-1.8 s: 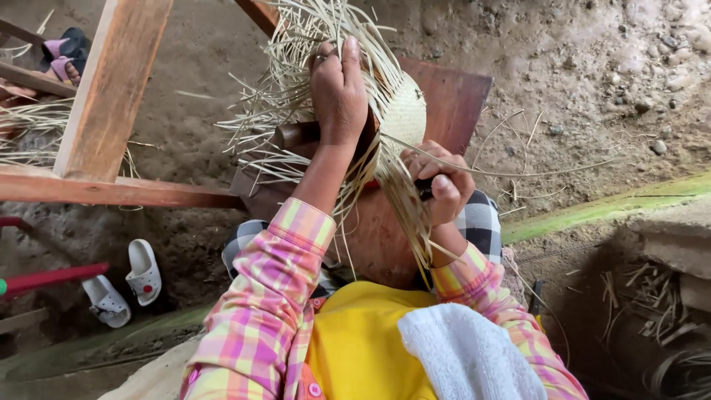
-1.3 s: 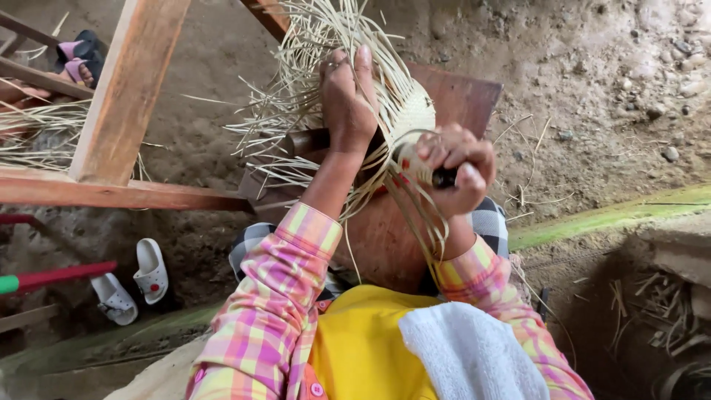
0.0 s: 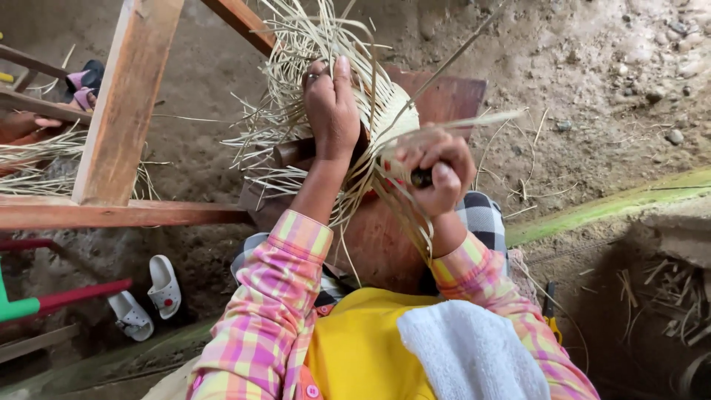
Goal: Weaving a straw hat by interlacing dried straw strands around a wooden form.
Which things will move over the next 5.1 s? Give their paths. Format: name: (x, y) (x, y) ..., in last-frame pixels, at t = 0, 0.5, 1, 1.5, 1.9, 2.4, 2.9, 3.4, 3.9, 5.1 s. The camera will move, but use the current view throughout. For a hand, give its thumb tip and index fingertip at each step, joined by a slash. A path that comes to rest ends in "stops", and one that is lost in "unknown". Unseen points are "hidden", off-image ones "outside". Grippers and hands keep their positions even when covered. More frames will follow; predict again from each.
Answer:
partly woven straw hat on wooden form: (372, 124) (367, 140) (382, 178) (383, 176) (383, 175) (381, 171) (373, 165) (374, 158) (369, 162) (367, 163)
small dark spray bottle with white label: (408, 170) (451, 146) (504, 185) (593, 295) (578, 299) (581, 300) stops
left hand: (340, 61)/(358, 101) (347, 68)/(357, 108) (368, 139)/(371, 130) (381, 235)/(337, 174) (350, 207)/(342, 216) (350, 206)/(339, 214) (350, 207)/(342, 207) (332, 203)/(331, 206) (336, 214)/(332, 212) (333, 199)/(331, 193)
right hand: (436, 164)/(423, 165) (464, 108)/(454, 116) (540, 162)/(504, 170) (632, 295)/(611, 288) (614, 299)/(599, 296) (619, 269)/(611, 269) (349, 223)/(349, 216) (351, 211)/(350, 212) stops

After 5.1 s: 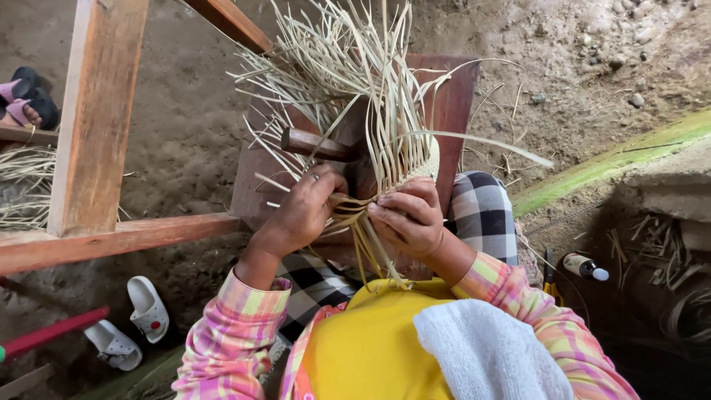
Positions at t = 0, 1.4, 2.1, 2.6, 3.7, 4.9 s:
partly woven straw hat on wooden form: (383, 158) (393, 168) (394, 170) (391, 159) (402, 173) (408, 168)
left hand: (348, 199)/(345, 193) (382, 198)/(365, 160) (389, 194)/(366, 148) (400, 201)/(384, 142) (422, 178)/(384, 135) (436, 172)/(429, 158)
right hand: (373, 212)/(372, 213) (439, 146)/(427, 136) (392, 85)/(392, 100) (456, 127)/(432, 117) (444, 193)/(441, 181) (449, 170)/(458, 159)

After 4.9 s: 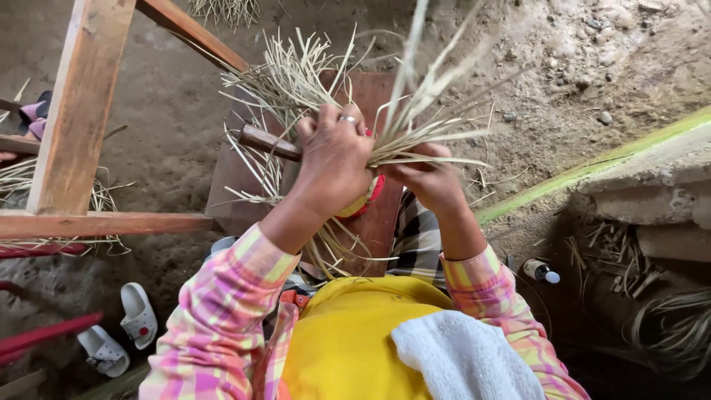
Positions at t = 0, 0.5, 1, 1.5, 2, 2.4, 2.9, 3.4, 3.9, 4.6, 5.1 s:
partly woven straw hat on wooden form: (342, 164) (308, 171) (297, 171) (296, 166) (300, 167) (297, 169) (299, 164) (298, 165) (305, 163) (312, 163) (315, 162)
left hand: (369, 169)/(362, 156) (424, 249)/(440, 248) (301, 196)/(296, 196) (310, 202)/(301, 200) (313, 196)/(296, 203) (309, 197)/(294, 201) (316, 195)/(293, 199) (314, 192)/(289, 197) (320, 190)/(289, 195) (329, 187)/(324, 139) (331, 187)/(325, 132)
right hand: (373, 164)/(381, 156) (354, 187)/(339, 164) (314, 204)/(313, 183) (307, 193)/(308, 187) (318, 208)/(320, 200) (310, 214)/(313, 210) (310, 193)/(313, 177) (311, 197)/(317, 186) (329, 211)/(330, 205) (336, 200)/(332, 198) (339, 202)/(345, 189)

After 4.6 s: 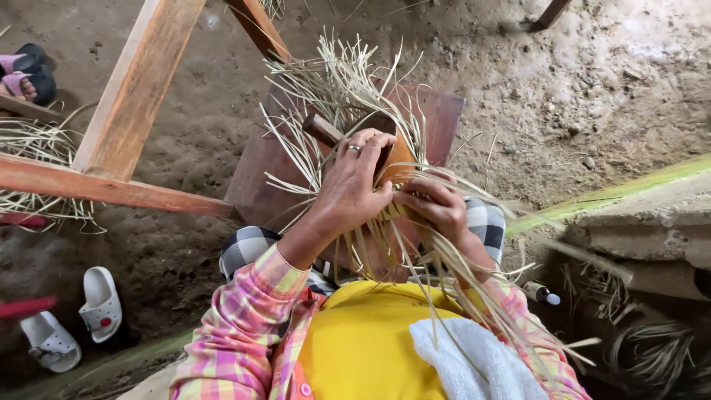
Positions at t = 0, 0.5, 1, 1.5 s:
right hand: (399, 200)/(396, 197) (404, 202)/(408, 190) (407, 174)/(407, 169) (414, 195)/(411, 187)

